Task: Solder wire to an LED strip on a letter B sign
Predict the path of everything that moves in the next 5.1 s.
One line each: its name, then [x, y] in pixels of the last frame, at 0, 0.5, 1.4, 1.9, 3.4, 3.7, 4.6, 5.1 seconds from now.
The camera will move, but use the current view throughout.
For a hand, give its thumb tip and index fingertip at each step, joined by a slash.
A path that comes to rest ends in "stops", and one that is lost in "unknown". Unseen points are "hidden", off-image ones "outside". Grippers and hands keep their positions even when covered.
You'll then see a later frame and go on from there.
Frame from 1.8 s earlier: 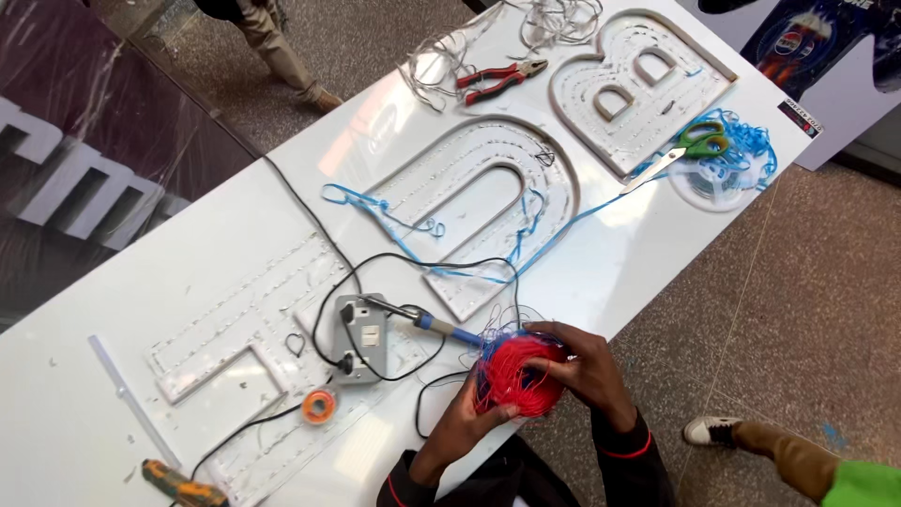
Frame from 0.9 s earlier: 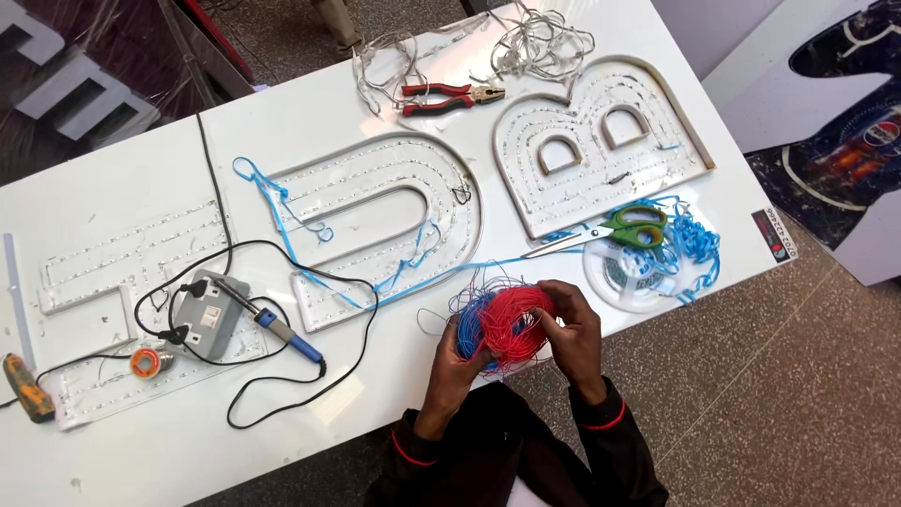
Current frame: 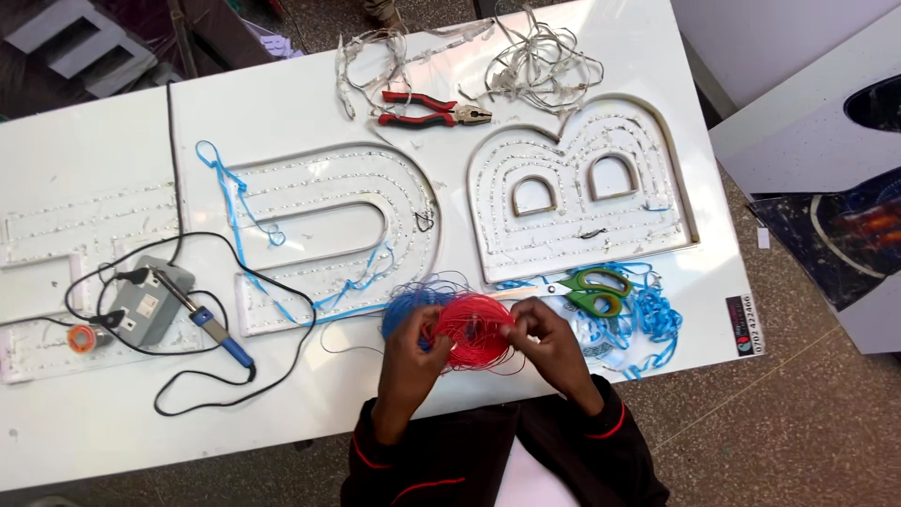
red wire coil: [473, 331] [486, 286] [508, 257] [503, 268] [539, 228] [572, 222] [639, 257] [639, 257]
green-handled scissors: [565, 287] [565, 287] [565, 287] [565, 287] [565, 287] [565, 287] [565, 287] [535, 303]
left hand: [443, 336]/[444, 312] [461, 312]/[466, 283] [410, 304]/[450, 296] [352, 290]/[369, 269] [284, 309]/[292, 312] [333, 310]/[335, 311] [364, 287]/[382, 284] [358, 283]/[380, 273]
right hand: [503, 328]/[510, 322] [504, 332]/[516, 260] [523, 264]/[514, 237] [476, 283]/[495, 253] [513, 252]/[499, 233] [582, 230]/[577, 204] [550, 322]/[560, 309] [539, 336]/[562, 287]

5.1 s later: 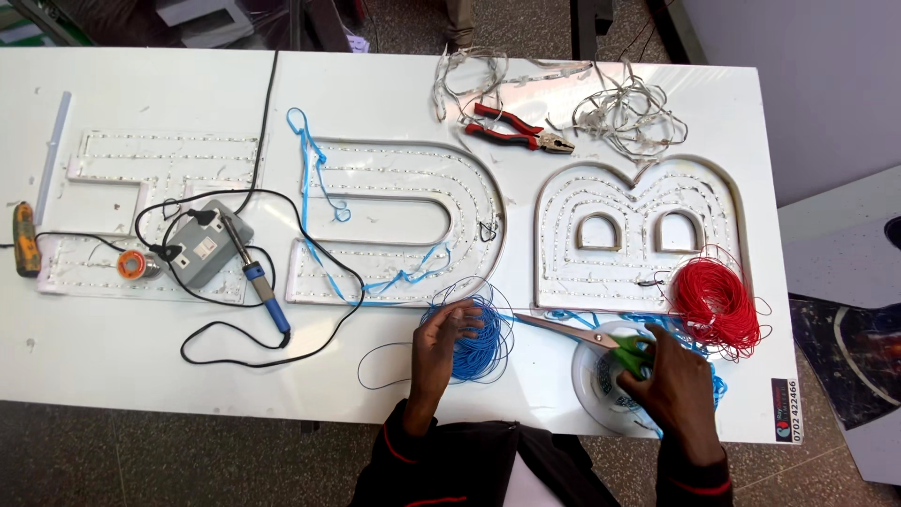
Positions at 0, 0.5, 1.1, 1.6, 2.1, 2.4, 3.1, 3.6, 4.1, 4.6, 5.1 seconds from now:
green-handled scissors: [608, 342] [628, 403] [542, 366] [554, 376] [546, 384] [561, 394] [574, 383] [556, 366] [547, 358] [597, 341] [587, 343]
short red wire piece: hidden hidden hidden hidden hidden hidden hidden hidden [520, 296] [569, 364] [558, 358]
left hand: [458, 311]/[473, 302] [462, 290]/[471, 293] [458, 287]/[472, 289] [459, 288]/[472, 287] [466, 287]/[481, 286] [472, 283]/[484, 281] [484, 338]/[493, 328] [481, 317]/[494, 320] [463, 303]/[473, 307] [557, 337]/[561, 333] [452, 334]/[414, 320]
right hand: [622, 377]/[645, 328] [654, 427]/[658, 429] [587, 392]/[559, 383] [545, 437]/[542, 387] [539, 441]/[541, 386] [569, 448]/[556, 387] [593, 426]/[560, 384] [572, 405]/[547, 378] [550, 392]/[544, 377] [592, 385]/[593, 345] [576, 393]/[587, 338]

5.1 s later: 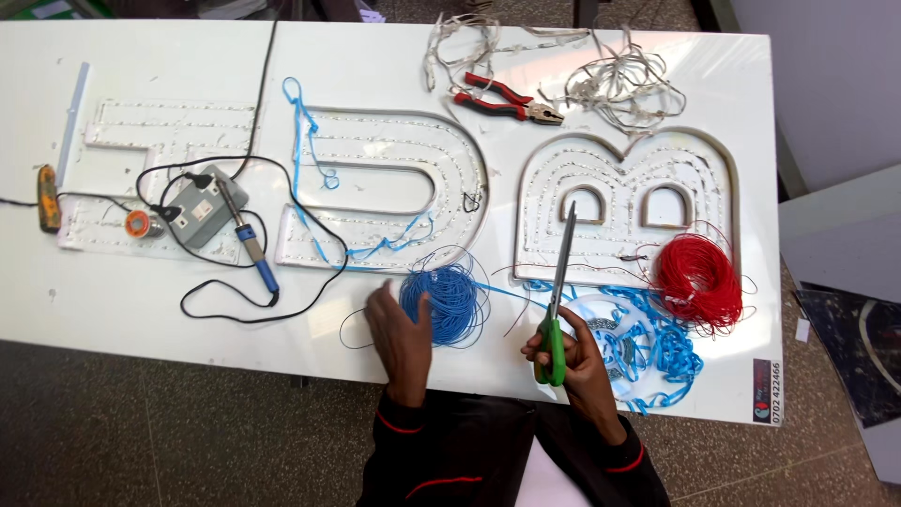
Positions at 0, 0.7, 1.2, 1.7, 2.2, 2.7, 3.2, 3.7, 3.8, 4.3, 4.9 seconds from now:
blue wire coil: [445, 304] [441, 320] [458, 323] [466, 299] [463, 297] [455, 300] [458, 296] [462, 317] [462, 315] [459, 319] [469, 337]
green-handled scissors: [553, 310] [560, 298] [531, 301] [559, 297] [573, 303] [571, 304] [551, 308] [562, 305] [566, 304] [557, 303] [584, 300]
left hand: [426, 297]/[390, 282] [398, 278]/[415, 258] [399, 300]/[428, 296] [400, 299]/[389, 296] [466, 318]/[449, 263] [396, 297]/[398, 284] [461, 311]/[461, 291] [416, 327]/[449, 305] [428, 336]/[469, 329] [495, 366]/[500, 357] [469, 355]/[463, 337]
right hand: [538, 357]/[555, 306] [555, 342]/[545, 307] [515, 351]/[510, 304] [534, 333]/[540, 298] [549, 337]/[554, 299] [549, 337]/[551, 301] [538, 339]/[532, 306] [545, 335]/[542, 303] [548, 335]/[545, 303] [532, 341]/[540, 305] [559, 326]/[564, 296]

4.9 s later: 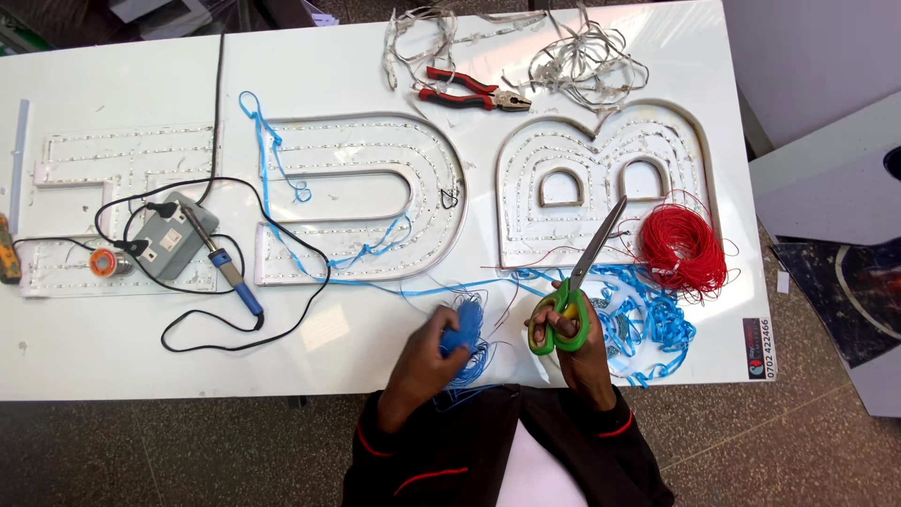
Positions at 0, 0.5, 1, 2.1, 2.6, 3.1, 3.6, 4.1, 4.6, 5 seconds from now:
blue wire coil: [463, 334] [447, 295] [447, 295] [449, 292] [469, 305] [466, 317] [476, 312] [475, 312] [473, 312] [481, 313]
green-handled scissors: [573, 283] [569, 284] [552, 284] [518, 294] [528, 291] [529, 283] [523, 277] [511, 283] [509, 282] [532, 283]
left hand: [465, 352]/[457, 335] [396, 323]/[399, 313] [418, 299]/[412, 278] [468, 319]/[469, 315] [448, 308]/[454, 309] [464, 319]/[466, 317] [463, 314]/[465, 307] [480, 338]/[467, 339] [483, 337]/[484, 332] [467, 328]/[467, 323]
right hand: [551, 311]/[553, 281] [545, 311]/[548, 281] [525, 324]/[538, 285] [505, 335]/[511, 291] [508, 334]/[518, 288] [494, 334]/[510, 278] [489, 322]/[506, 281] [486, 330]/[498, 284] [486, 333]/[496, 286] [496, 331]/[514, 281]

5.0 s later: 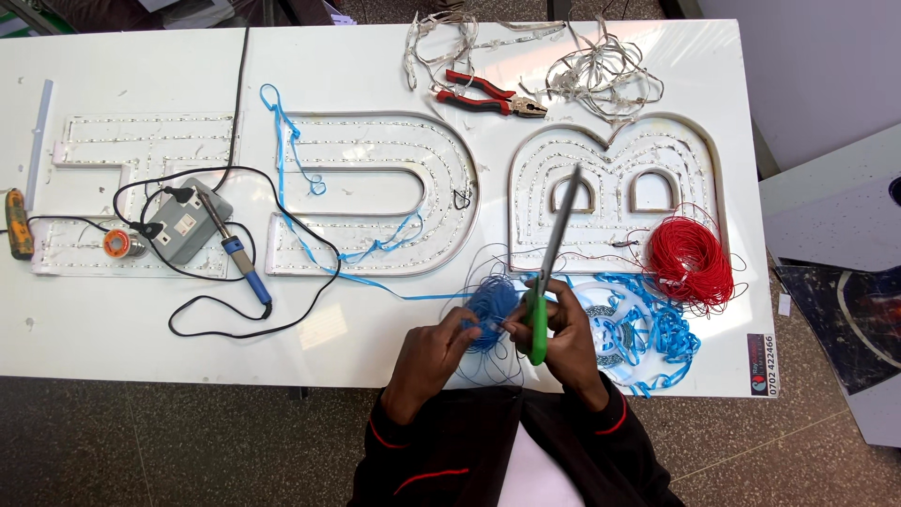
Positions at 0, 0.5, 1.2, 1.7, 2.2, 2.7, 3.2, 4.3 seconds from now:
blue wire coil: [491, 311] [505, 338] [483, 318] [431, 339] [418, 335] stops
green-handled scissors: [542, 284] [622, 280] [592, 280] [618, 259] [612, 264] [537, 323] [541, 328] [520, 348]
left hand: [476, 326]/[475, 322] [429, 338]/[430, 305] [483, 300]/[478, 297] [434, 303]/[429, 281] [469, 308]/[483, 311] [436, 273]/[453, 275] [438, 275]/[454, 282] [452, 286]/[460, 295]
right hand: [504, 330]/[524, 282] [562, 342]/[582, 279] [569, 356]/[559, 297] [578, 313]/[585, 265] [563, 287]/[585, 270] [534, 360]/[519, 325] [557, 369]/[518, 329] [537, 397]/[515, 346]

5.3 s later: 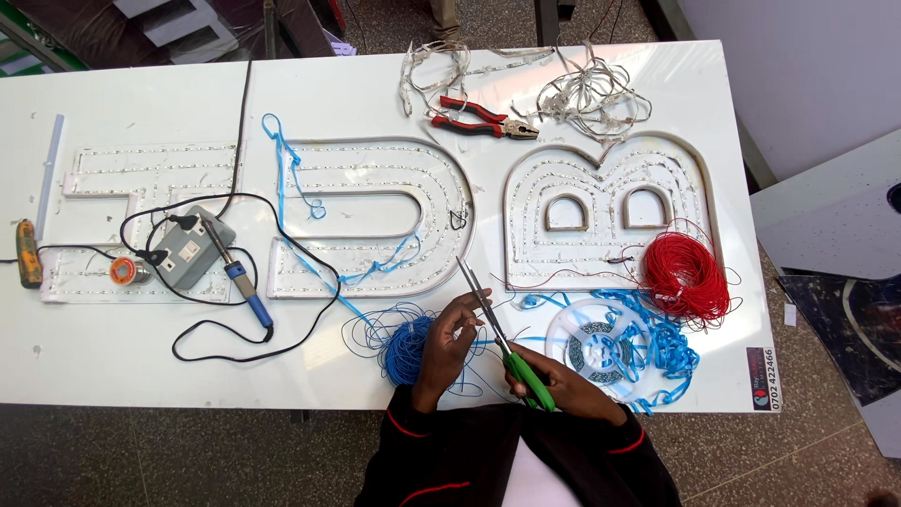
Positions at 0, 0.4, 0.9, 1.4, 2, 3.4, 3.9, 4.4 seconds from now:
green-handled scissors: [507, 349] [507, 354] [552, 328] [585, 320] [575, 323] stops
short blue wire piece: hidden [484, 305] [472, 291] [478, 290] [508, 339] [494, 345] [500, 347] [480, 365]
left hand: [475, 323]/[478, 329] [473, 321]/[477, 331] [438, 305]/[442, 283] [484, 294]/[486, 293] [503, 344]/[503, 344] [503, 347]/[503, 346] [508, 351]/[508, 349] [472, 312]/[466, 313]
right hand: [516, 382]/[493, 342] [516, 389]/[498, 345] [554, 374]/[552, 329] [596, 365]/[601, 322] [525, 349]/[527, 339] [509, 344]/[507, 344] [518, 347]/[515, 354] [522, 379]/[523, 392]

